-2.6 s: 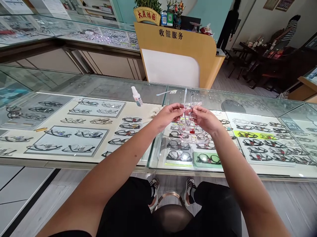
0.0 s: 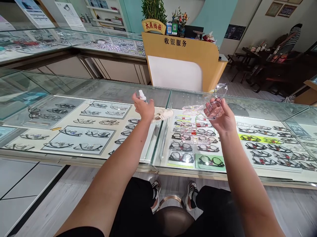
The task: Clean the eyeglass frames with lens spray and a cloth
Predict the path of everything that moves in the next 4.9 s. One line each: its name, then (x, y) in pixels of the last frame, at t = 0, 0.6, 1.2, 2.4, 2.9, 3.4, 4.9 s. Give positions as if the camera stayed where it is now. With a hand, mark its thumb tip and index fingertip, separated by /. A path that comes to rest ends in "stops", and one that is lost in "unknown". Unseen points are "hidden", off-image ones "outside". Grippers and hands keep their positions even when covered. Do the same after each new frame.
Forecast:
clear-framed eyeglasses: (216, 100) (212, 100) (193, 109) (195, 107) (199, 107) stops
small white spray bottle: (143, 99) (158, 98) (174, 108) (182, 115) (149, 93) (142, 97) (143, 98)
cream cleaning cloth: (163, 115) (163, 115) (163, 115) (163, 115) (163, 115) (163, 115) (169, 109)
left hand: (151, 102)/(138, 93) (156, 86)/(160, 98) (175, 98)/(178, 113) (189, 116)/(183, 121) (156, 96)/(153, 95) (149, 99)/(144, 99) (168, 100)/(168, 101)
right hand: (222, 98)/(217, 102) (214, 101)/(213, 105) (194, 111)/(196, 114) (196, 108)/(197, 112) (200, 107)/(202, 111) stops

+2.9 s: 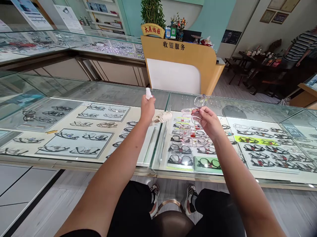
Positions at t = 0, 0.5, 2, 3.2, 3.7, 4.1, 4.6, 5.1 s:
clear-framed eyeglasses: (198, 110) (199, 111) (199, 110) (188, 119) stops
small white spray bottle: (149, 96) (141, 100) stops
cream cleaning cloth: (162, 117) (162, 117) (168, 112) (184, 110) (184, 110) (187, 111) stops
left hand: (155, 99)/(152, 98) (148, 102)/(143, 101) (167, 103)/(167, 103) (188, 111)/(187, 112) (187, 111)/(186, 115) (189, 116)/(186, 115) (186, 108)/(184, 115) (188, 120)/(187, 113)
right hand: (199, 110)/(201, 114) (200, 109)/(202, 113) (200, 110)/(201, 113) (189, 117)/(186, 121) (188, 117)/(185, 121) (188, 119)/(184, 121) (184, 120)/(182, 119) (188, 119)/(184, 122)

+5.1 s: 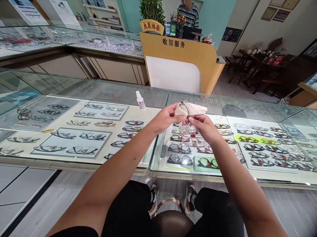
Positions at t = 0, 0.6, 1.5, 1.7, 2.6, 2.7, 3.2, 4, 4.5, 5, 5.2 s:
clear-framed eyeglasses: (186, 119) (186, 119) (187, 118) (186, 119) (185, 119) (185, 119) (186, 120) (193, 116) (193, 114) (195, 117) (193, 117)
cream cleaning cloth: (187, 110) (188, 110) (189, 110) (188, 112) (188, 112) (187, 112) (187, 112) (182, 110) (176, 102) (184, 98) (190, 95)
left hand: (189, 120)/(187, 113) (183, 107)/(183, 114) (185, 110)/(184, 113) (189, 119)/(186, 113) (189, 115)/(184, 113) (188, 112)/(183, 113) (188, 119)/(185, 113) (177, 100)/(178, 104) (179, 105)/(176, 101) (180, 113)/(187, 107) (185, 114)/(196, 107)
right hand: (188, 119)/(184, 122) (188, 118)/(184, 123) (188, 118)/(186, 122) (187, 119)/(184, 122) (186, 120)/(183, 123) (185, 120)/(182, 124) (187, 119)/(185, 124) (194, 113)/(193, 119) (196, 113)/(194, 116) (196, 113)/(193, 118) (195, 115)/(191, 121)

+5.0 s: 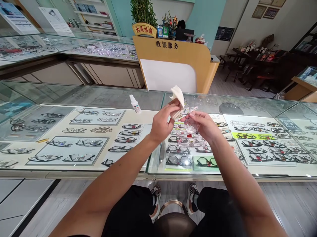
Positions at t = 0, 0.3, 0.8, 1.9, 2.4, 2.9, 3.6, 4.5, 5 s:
clear-framed eyeglasses: (188, 118) (186, 118) (185, 112) (188, 113) (186, 114) (186, 114) (186, 112) (188, 112) (205, 114)
cream cleaning cloth: (177, 99) (182, 96) (186, 123) (191, 132) (185, 131) (185, 131) (186, 122) (185, 128) (180, 117)
left hand: (175, 114)/(180, 108) (178, 115)/(189, 107) (186, 120)/(181, 120) (190, 124)/(188, 125) (189, 123)/(183, 127) (188, 121)/(180, 129) (188, 120)/(185, 123) (189, 119)/(184, 125) (172, 105)/(175, 111)
right hand: (189, 114)/(187, 119) (187, 116)/(185, 122) (190, 116)/(187, 109) (189, 115)/(186, 114) (188, 115)/(185, 116) (187, 115)/(186, 114) (188, 114)/(186, 113) (188, 113)/(188, 116) (204, 105)/(199, 102)

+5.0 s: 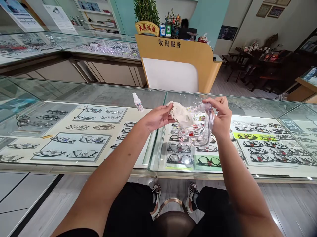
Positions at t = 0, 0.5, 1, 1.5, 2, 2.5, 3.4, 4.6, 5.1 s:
clear-framed eyeglasses: (207, 113) (191, 114) (188, 105) (187, 111) (189, 109) (189, 111) (189, 110) (195, 107) (218, 95)
cream cleaning cloth: (181, 115) (185, 129) (184, 116) (184, 119) (184, 119) (184, 120) (184, 122) (189, 119) (177, 105)
left hand: (174, 104)/(177, 110) (181, 116)/(183, 125) (187, 113)/(180, 123) (192, 122)/(185, 122) (190, 115)/(187, 120) (189, 114)/(186, 119) (188, 113)/(184, 121) (184, 108)/(188, 112) (169, 97)/(172, 100)
right hand: (207, 104)/(202, 100) (197, 113)/(188, 112) (196, 110)/(191, 108) (189, 115)/(187, 112) (189, 113)/(188, 111) (189, 114)/(187, 114) (188, 113)/(189, 115) (196, 107)/(195, 109) (217, 100)/(214, 101)

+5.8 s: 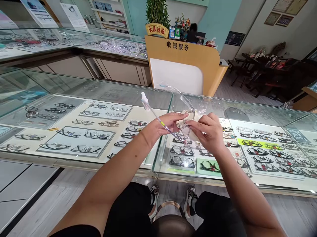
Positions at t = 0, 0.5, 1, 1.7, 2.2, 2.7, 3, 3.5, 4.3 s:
clear-framed eyeglasses: (187, 122) (187, 120) (190, 122) (189, 123) (203, 110) (209, 107) (210, 107) (204, 108) (198, 113)
cream cleaning cloth: (188, 122) (185, 110) (189, 113) (189, 113) (168, 101) (171, 110) (171, 110) (171, 110) hidden
left hand: (190, 114)/(190, 117) (188, 108)/(185, 115) (192, 115)/(189, 117) (189, 107)/(184, 117) (166, 91)/(167, 97) (181, 116)/(179, 114) (188, 118)/(190, 111) (194, 120)/(192, 121) (180, 109)/(178, 110)
right hand: (191, 126)/(184, 124) (192, 119)/(191, 121) (193, 121)/(188, 125) (191, 121)/(187, 125) (206, 110)/(200, 111) (212, 107)/(206, 106) (213, 107)/(208, 105) (206, 109)/(201, 108) (219, 107)/(208, 105)

